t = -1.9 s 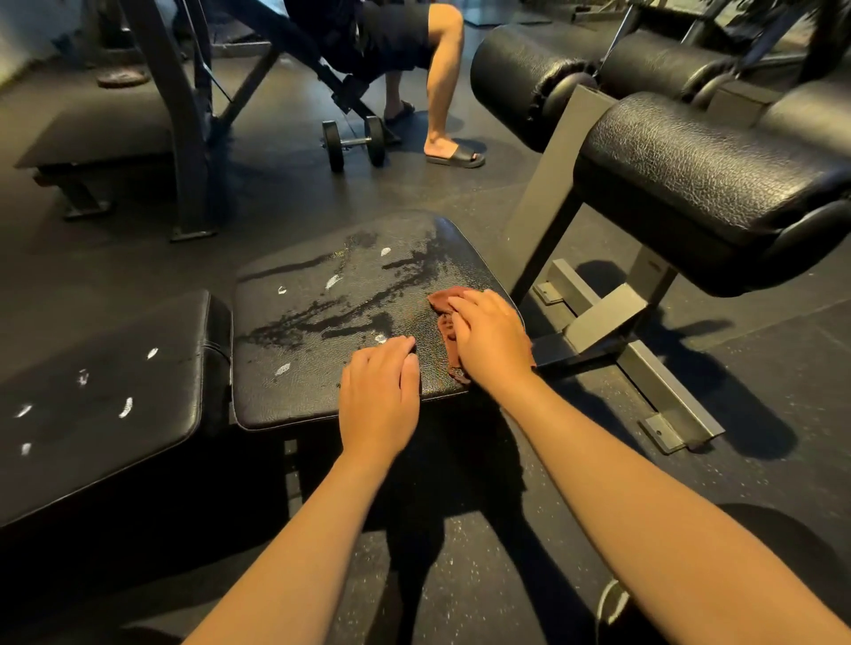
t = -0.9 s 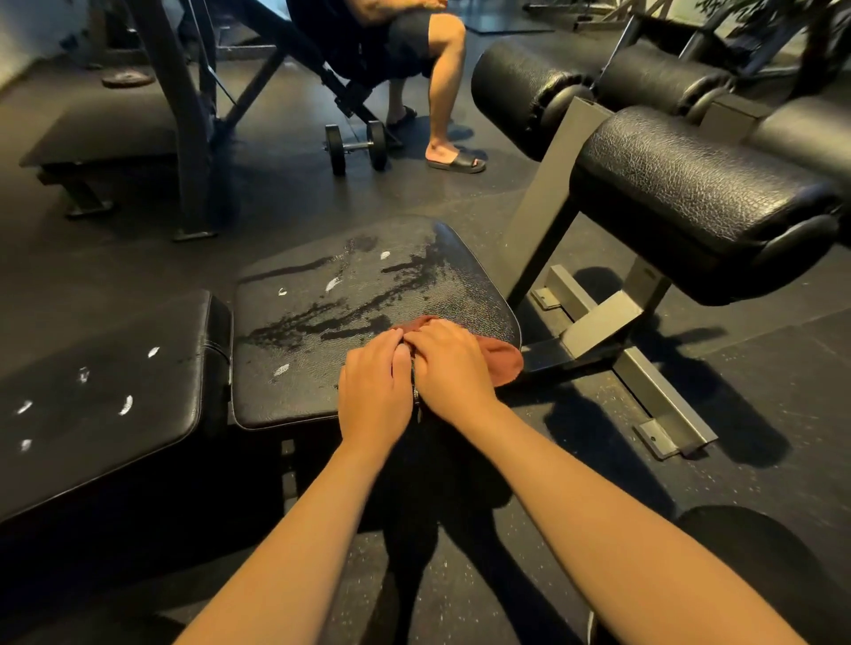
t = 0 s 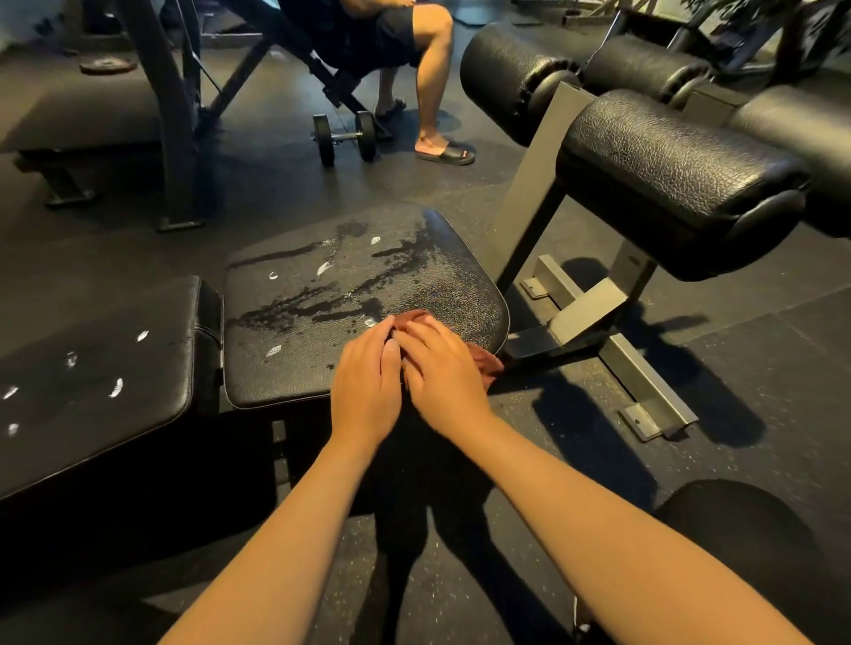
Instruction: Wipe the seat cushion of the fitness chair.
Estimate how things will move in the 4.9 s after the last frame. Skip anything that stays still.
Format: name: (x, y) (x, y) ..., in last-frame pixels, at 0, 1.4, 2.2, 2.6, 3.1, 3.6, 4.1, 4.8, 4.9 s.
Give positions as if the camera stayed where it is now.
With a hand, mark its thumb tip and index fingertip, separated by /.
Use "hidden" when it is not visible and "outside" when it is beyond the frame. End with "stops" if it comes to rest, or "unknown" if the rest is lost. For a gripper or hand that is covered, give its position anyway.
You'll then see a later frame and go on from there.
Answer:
reddish-brown cloth: (452, 346) (408, 350) (371, 363) (326, 372) (262, 382) (283, 370) (282, 369) stops
left hand: (386, 341)/(391, 320) (435, 384)/(427, 347) (387, 400)/(387, 359) (368, 402)/(353, 363) (273, 377)/(270, 366) (298, 367)/(301, 347) (283, 370)/(293, 350) (283, 362)/(290, 344) (305, 367)/(309, 346)
right hand: (407, 358)/(397, 333) (437, 338)/(426, 330) (410, 368)/(406, 346) (370, 367)/(365, 346) (297, 378)/(290, 366) (310, 353)/(301, 340) (316, 354)/(311, 339) stops

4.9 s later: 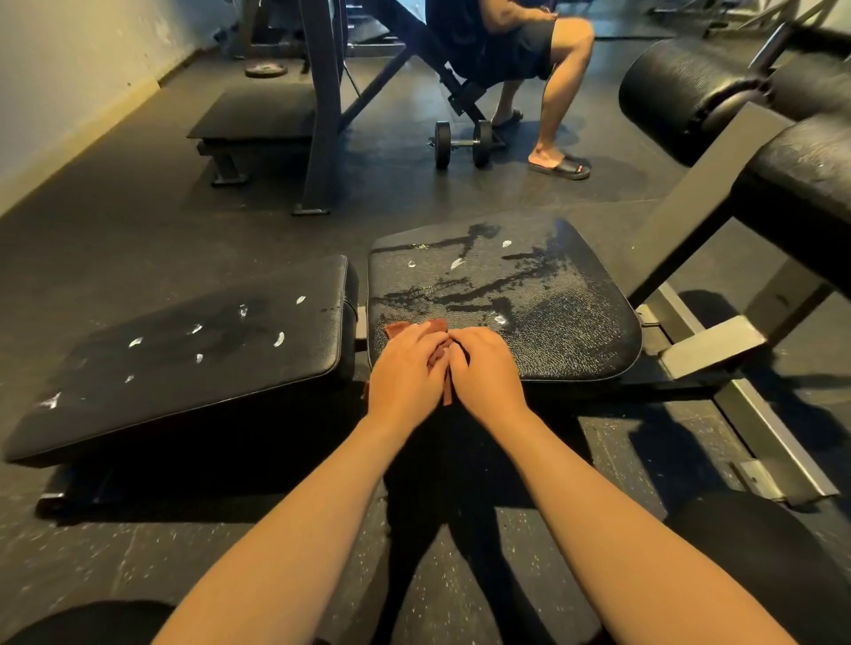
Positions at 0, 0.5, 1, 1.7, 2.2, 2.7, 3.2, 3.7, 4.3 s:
reddish-brown cloth: (419, 343) (431, 354) (438, 367) (478, 334) (475, 318) (465, 320) (468, 319) (482, 306) (426, 313)
left hand: (442, 349)/(446, 331) (443, 360)/(448, 340) (423, 342)/(437, 337) (437, 334)/(442, 323) (452, 314)/(467, 326) (441, 317)/(456, 315) (423, 312)/(431, 308) (419, 328)/(420, 317) (387, 339)/(384, 322)
right hand: (456, 343)/(449, 331) (459, 348)/(450, 334) (449, 354)/(432, 329) (475, 336)/(478, 319) (465, 341)/(456, 327) (461, 337)/(455, 317) (467, 324)/(466, 309) (485, 302)/(488, 292) (415, 327)/(420, 313)

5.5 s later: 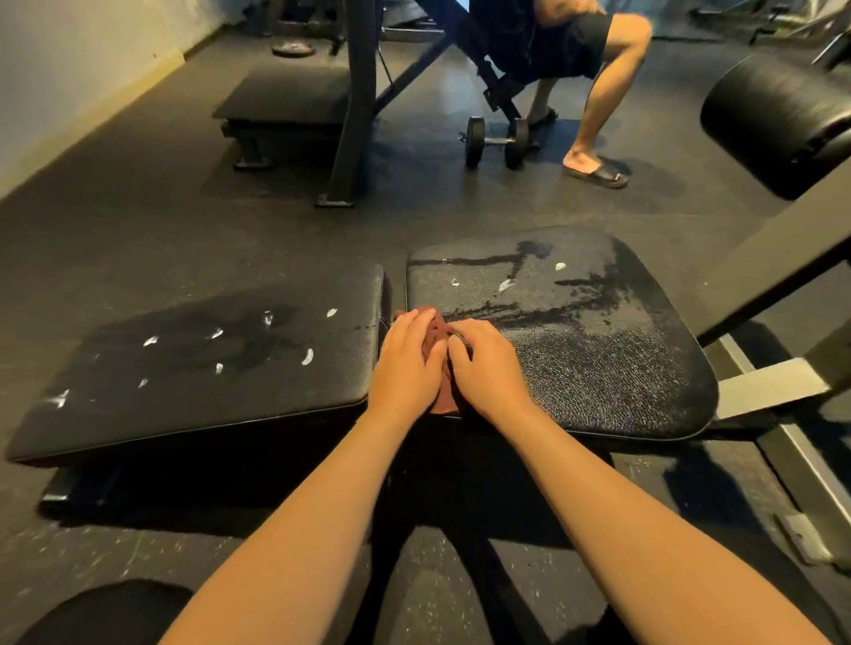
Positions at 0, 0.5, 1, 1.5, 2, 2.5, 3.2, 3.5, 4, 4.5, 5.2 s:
reddish-brown cloth: (433, 348) (426, 354) (425, 295) (423, 273) (429, 340) (448, 360) (444, 340) (489, 305) (481, 322) (514, 336) (544, 341)
left hand: (438, 340)/(428, 308) (427, 354)/(424, 329) (426, 305)/(426, 284) (422, 274)/(424, 258) (425, 341)/(431, 318) (446, 349)/(448, 316) (412, 361)/(428, 348) (415, 360)/(414, 336) (443, 363)/(449, 340) (484, 353)/(487, 334) (511, 355)/(508, 345)
right hand: (458, 337)/(448, 327) (447, 338)/(440, 324) (446, 289)/(436, 283) (444, 287)/(438, 278) (457, 323)/(450, 309) (460, 353)/(452, 330) (432, 364)/(429, 340) (476, 323)/(474, 307) (466, 343)/(463, 330) (505, 366)/(500, 346) (532, 368)/(527, 344)

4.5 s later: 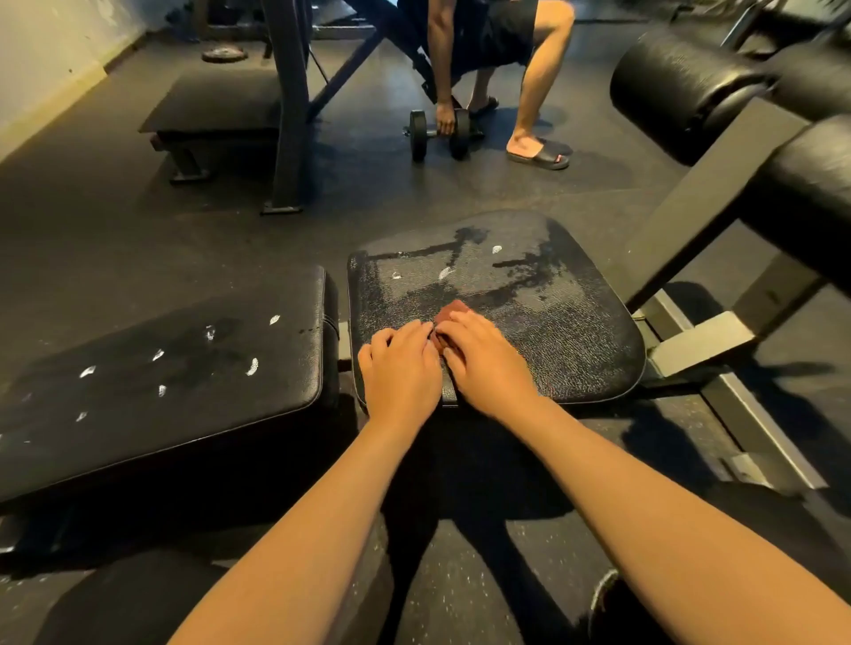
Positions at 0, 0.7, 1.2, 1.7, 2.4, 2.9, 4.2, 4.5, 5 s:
reddish-brown cloth: (452, 321) (481, 322) (497, 312) (558, 283) (533, 281) (532, 277) (457, 269) (449, 267) (448, 270)
left hand: (424, 340)/(428, 322) (449, 339)/(448, 330) (448, 316)/(449, 307) (489, 304)/(489, 304) (496, 294)/(492, 285) (477, 292)/(486, 293) (389, 303)/(388, 289) (392, 304)/(390, 289) (399, 304)/(399, 290)
right hand: (446, 351)/(440, 332) (471, 349)/(465, 327) (501, 328)/(492, 308) (557, 299)/(554, 281) (536, 296)/(524, 294) (530, 289)/(523, 282) (450, 282)/(445, 273) (453, 282)/(444, 278) (439, 285)/(434, 282)

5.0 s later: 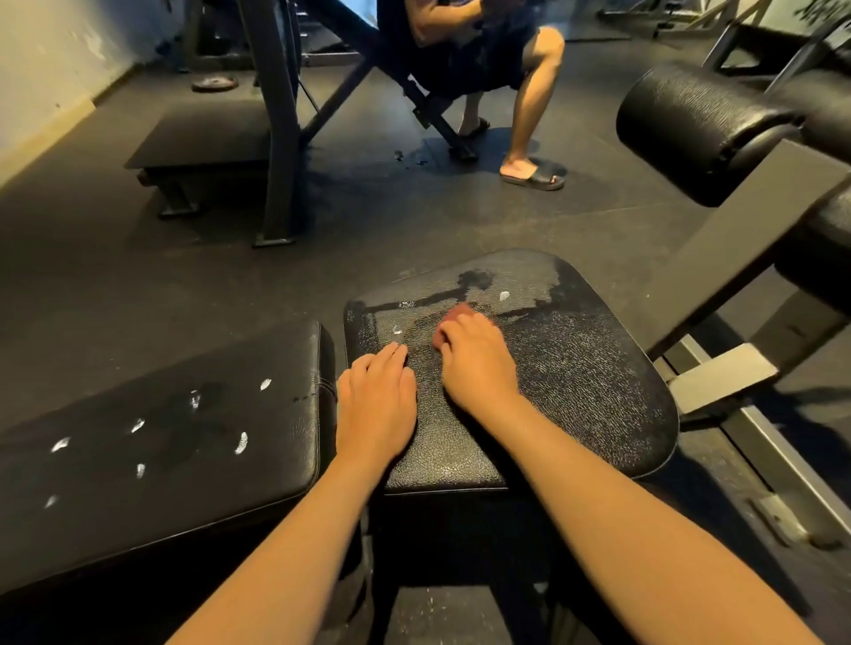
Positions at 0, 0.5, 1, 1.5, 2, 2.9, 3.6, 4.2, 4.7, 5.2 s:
reddish-brown cloth: (455, 324) (417, 338) (435, 325) (463, 316) (392, 325) (405, 327) (496, 355) (484, 356) (466, 330) (436, 335)
left hand: (403, 367)/(402, 348) (395, 365)/(405, 353) (396, 359)/(394, 346) (384, 356)/(385, 346) (369, 354)/(368, 340) (376, 356)/(375, 342) (459, 381)/(464, 371) (460, 375)/(474, 366) (481, 357)/(491, 346) (442, 350)/(445, 330)
right hand: (445, 342)/(440, 337) (410, 362)/(404, 356) (438, 342)/(429, 332) (462, 329)/(458, 320) (393, 339)/(387, 333) (408, 346)/(400, 330) (503, 376)/(494, 353) (485, 376)/(473, 352) (512, 338)/(499, 326) (473, 331)/(464, 320)

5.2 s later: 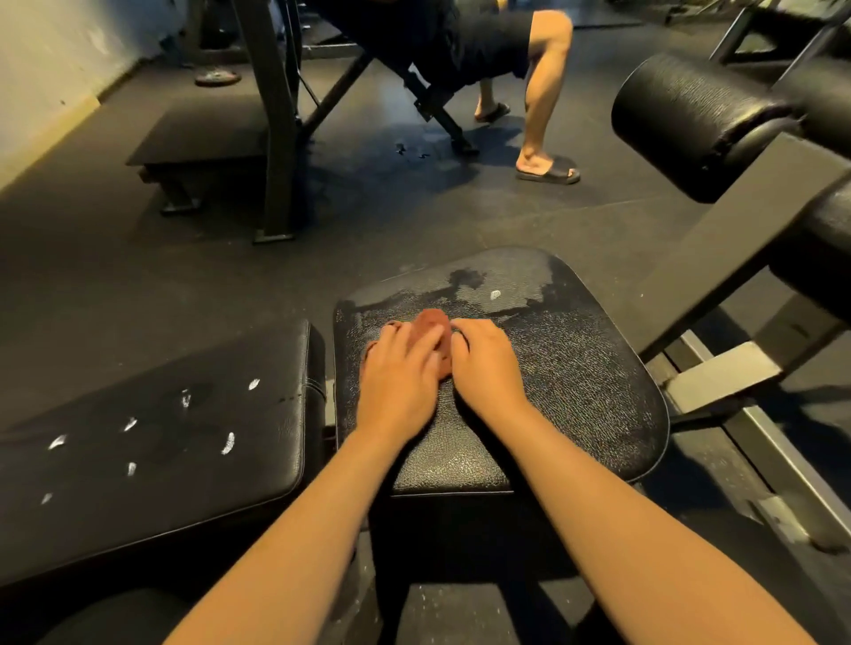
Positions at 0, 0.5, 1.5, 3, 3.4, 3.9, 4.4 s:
reddish-brown cloth: (423, 336) (401, 324) (395, 317) (420, 277) (430, 272) (459, 311) (492, 312)
left hand: (428, 352)/(433, 330) (410, 337)/(411, 325) (376, 311)/(385, 289) (380, 310)/(381, 305) (392, 304)/(388, 292) (442, 318)/(442, 305) (462, 325)/(461, 326)
right hand: (460, 333)/(453, 321) (442, 325)/(438, 306) (391, 318)/(386, 293) (410, 290)/(413, 271) (421, 280)/(430, 278) (454, 330)/(445, 311) (492, 321)/(496, 318)

